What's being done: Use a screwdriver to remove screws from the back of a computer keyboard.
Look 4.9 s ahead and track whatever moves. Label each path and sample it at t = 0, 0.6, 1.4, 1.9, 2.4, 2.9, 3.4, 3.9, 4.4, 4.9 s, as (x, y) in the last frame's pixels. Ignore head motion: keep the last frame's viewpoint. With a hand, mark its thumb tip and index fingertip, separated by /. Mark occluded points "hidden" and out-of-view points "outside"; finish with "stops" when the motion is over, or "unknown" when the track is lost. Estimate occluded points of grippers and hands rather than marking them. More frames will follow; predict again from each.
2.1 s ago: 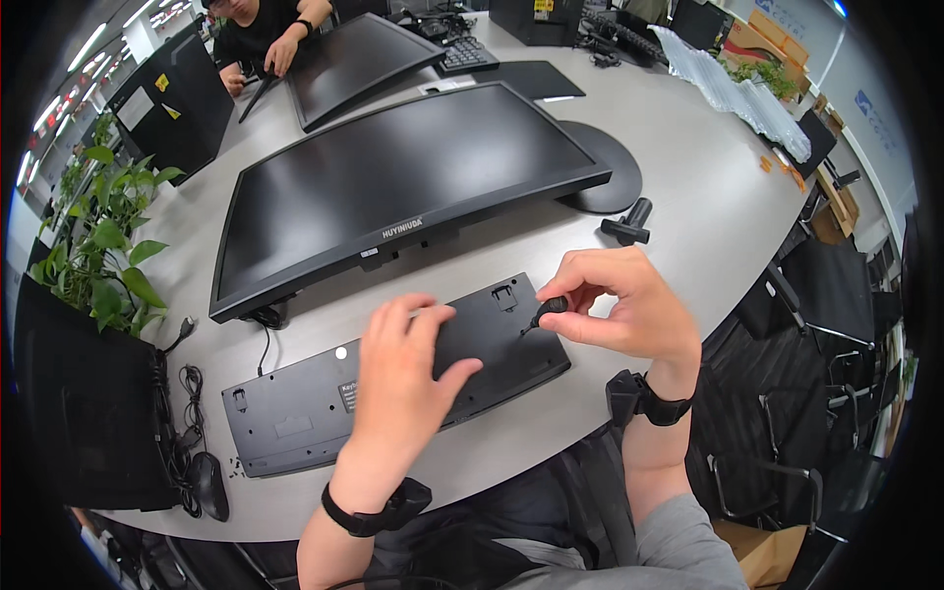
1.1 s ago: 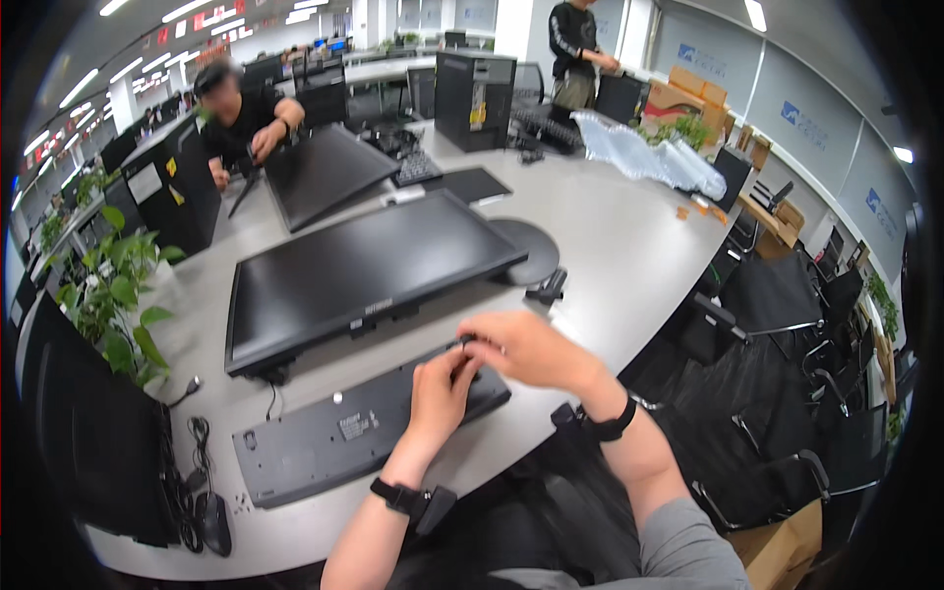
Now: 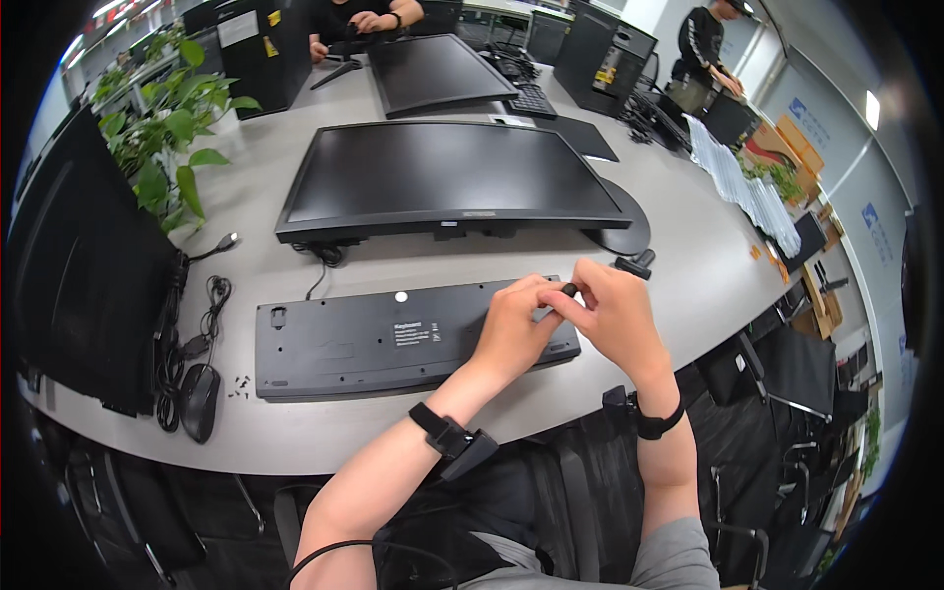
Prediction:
right hand: (550, 296)/(576, 290) (562, 292)/(568, 281) (573, 287)/(585, 280) (565, 283)/(597, 291) (578, 289)/(583, 282) (569, 284)/(581, 277) (580, 292)/(582, 276) (573, 290)/(590, 291) (565, 282)/(597, 300) (556, 278)/(588, 294)

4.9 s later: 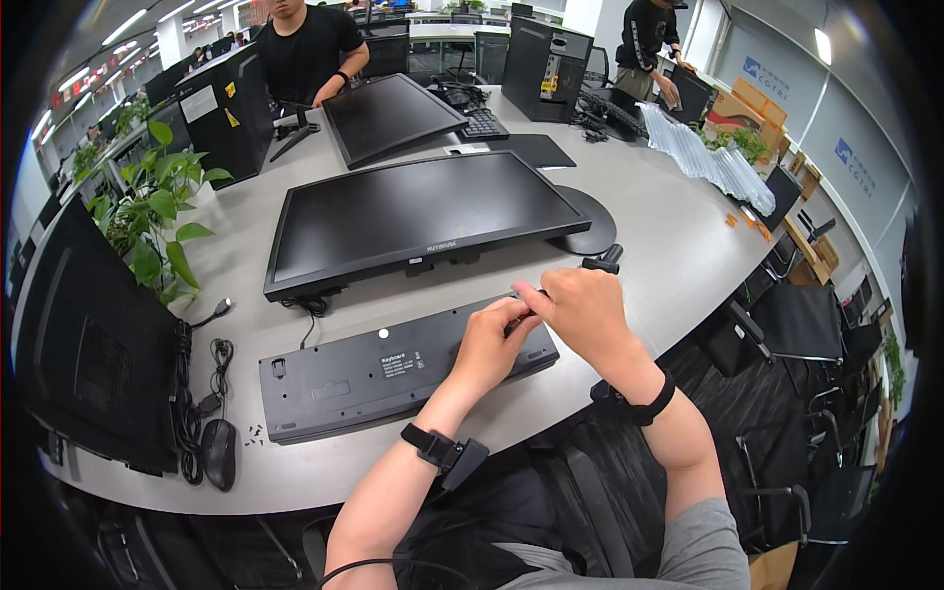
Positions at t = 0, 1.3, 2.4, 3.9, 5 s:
black-handled screwdriver: (534, 301) (538, 302) (541, 298) (593, 308) (402, 431)
left hand: (536, 320)/(537, 310) (533, 321)/(536, 312) (531, 317)/(536, 309) (490, 375)/(458, 304) (410, 440)/(404, 422)
right hand: (521, 291)/(555, 299) (526, 304)/(546, 294) (529, 298)/(549, 292) (606, 303)/(615, 293) unknown

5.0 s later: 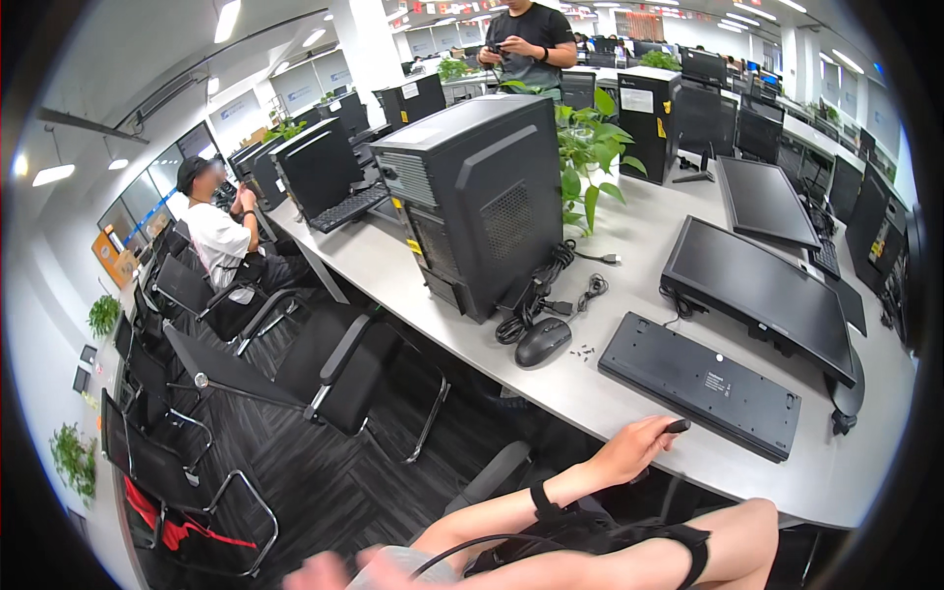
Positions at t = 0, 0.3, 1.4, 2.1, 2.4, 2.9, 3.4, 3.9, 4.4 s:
black-handled screwdriver: (671, 429) (671, 432) (717, 458) (780, 365) (768, 377) (765, 380) stops
left hand: (670, 439)/(678, 424) (666, 441)/(675, 424) (698, 471)/(717, 458) (764, 386)/(769, 375) (752, 394)/(756, 384) stops
right hand: outside outside (716, 490)/(737, 455) (778, 362)/(784, 349) (763, 377)/(771, 362) (760, 383)/(771, 358) stops

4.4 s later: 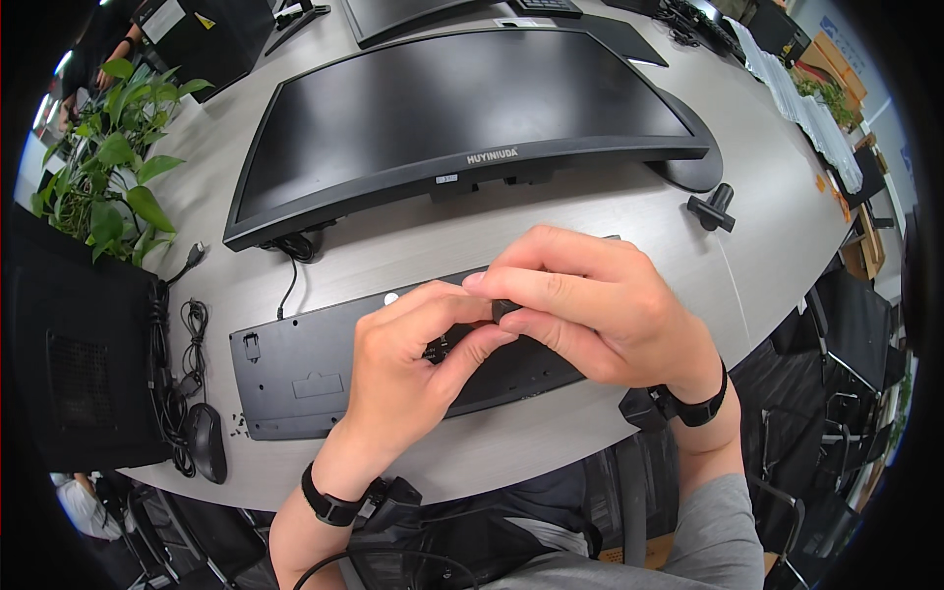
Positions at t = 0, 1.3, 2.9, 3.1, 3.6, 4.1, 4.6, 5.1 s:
left hand: (504, 331)/(493, 314) (497, 338)/(498, 315) (496, 335)/(498, 312) (497, 342)/(499, 319) (507, 339)/(503, 301) (507, 333)/(507, 294) (512, 340)/(507, 302) (495, 339)/(489, 307)
right hand: (510, 329)/(474, 287) (509, 337)/(496, 287) (505, 343)/(478, 303) (505, 343)/(492, 302) (499, 345)/(477, 291) (499, 345)/(486, 301) (499, 332)/(468, 302) (492, 329)/(465, 302)

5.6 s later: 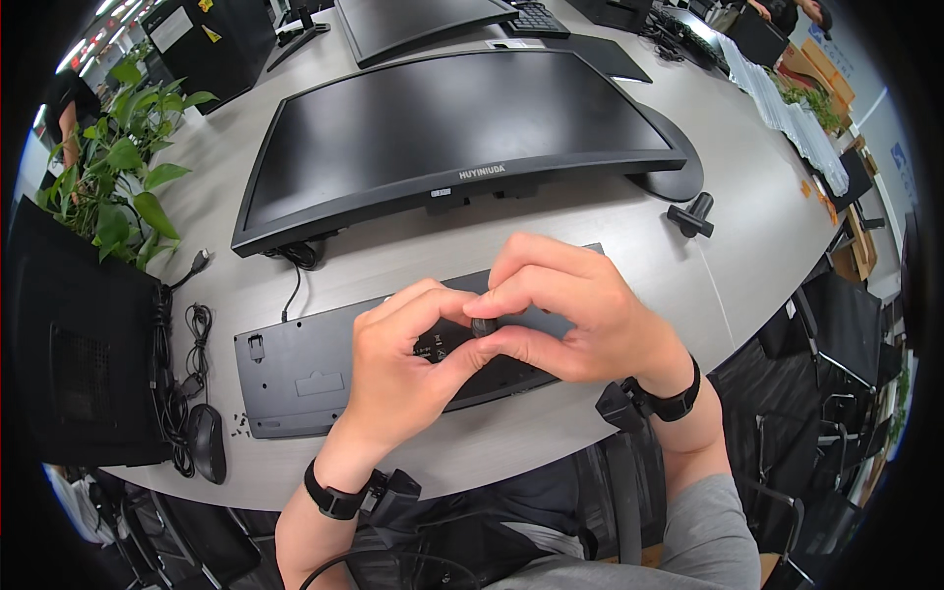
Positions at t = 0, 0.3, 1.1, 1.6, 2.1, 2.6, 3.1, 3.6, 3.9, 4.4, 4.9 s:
black-handled screwdriver: (482, 326) (488, 317) (493, 314) (497, 320) (519, 317) (538, 274) (524, 263) (516, 259) (517, 262) (413, 242) (411, 334)
small black screw: hidden hidden hidden hidden hidden hidden hidden (242, 423) (230, 434) (365, 296) (357, 337)
left hand: (497, 343)/(479, 313) (500, 340)/(493, 310) (499, 341)/(481, 310) (503, 333)/(493, 309) (514, 335)/(514, 305) (495, 336)/(482, 290) (236, 443)/(224, 426) (241, 431)/(235, 426) (221, 435)/(223, 431) (347, 300)/(353, 286) (347, 336)/(348, 314)
right hand: (480, 352)/(473, 312) (478, 346)/(484, 304) (487, 334)/(482, 305) (509, 315)/(484, 300) (520, 324)/(510, 307) (539, 281)/(540, 250) (523, 264)/(523, 241) (509, 262)/(510, 244) (508, 270)/(511, 247) (413, 261)/(406, 214) (413, 369)/(418, 303)

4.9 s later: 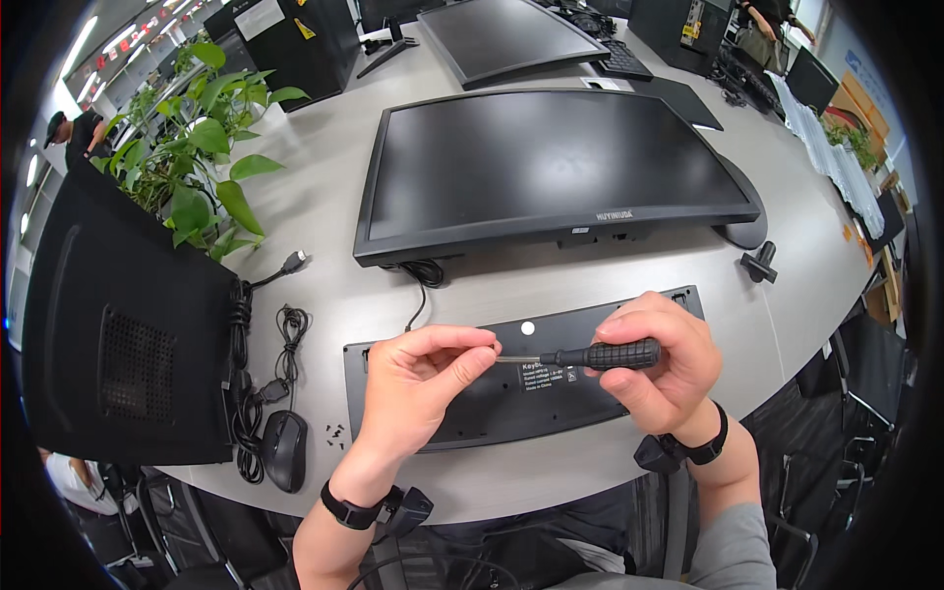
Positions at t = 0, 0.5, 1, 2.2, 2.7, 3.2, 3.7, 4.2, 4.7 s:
black-handled screwdriver: (584, 357) (597, 353) (586, 353) (553, 363) (532, 371) (520, 374) (505, 369) (524, 374) (487, 350)
small black screw: (496, 357) (502, 360) (503, 355) (511, 378) (506, 386) hidden hidden hidden hidden
left hand: (486, 355)/(488, 334) (493, 365)/(497, 349) (494, 360)/(500, 347) (497, 386)/(504, 373) (489, 391)/(499, 380) (479, 388)/(496, 374) (487, 391)/(499, 367) (504, 388)/(507, 366) (497, 376)/(487, 358)
right hand: (579, 387)/(596, 331) (582, 376)/(600, 322) (575, 379)/(588, 332) (537, 390)/(542, 347) (515, 401)/(518, 359) (507, 401)/(515, 366) (497, 397)/(510, 365) (500, 398)/(513, 365) (477, 381)/(472, 342)

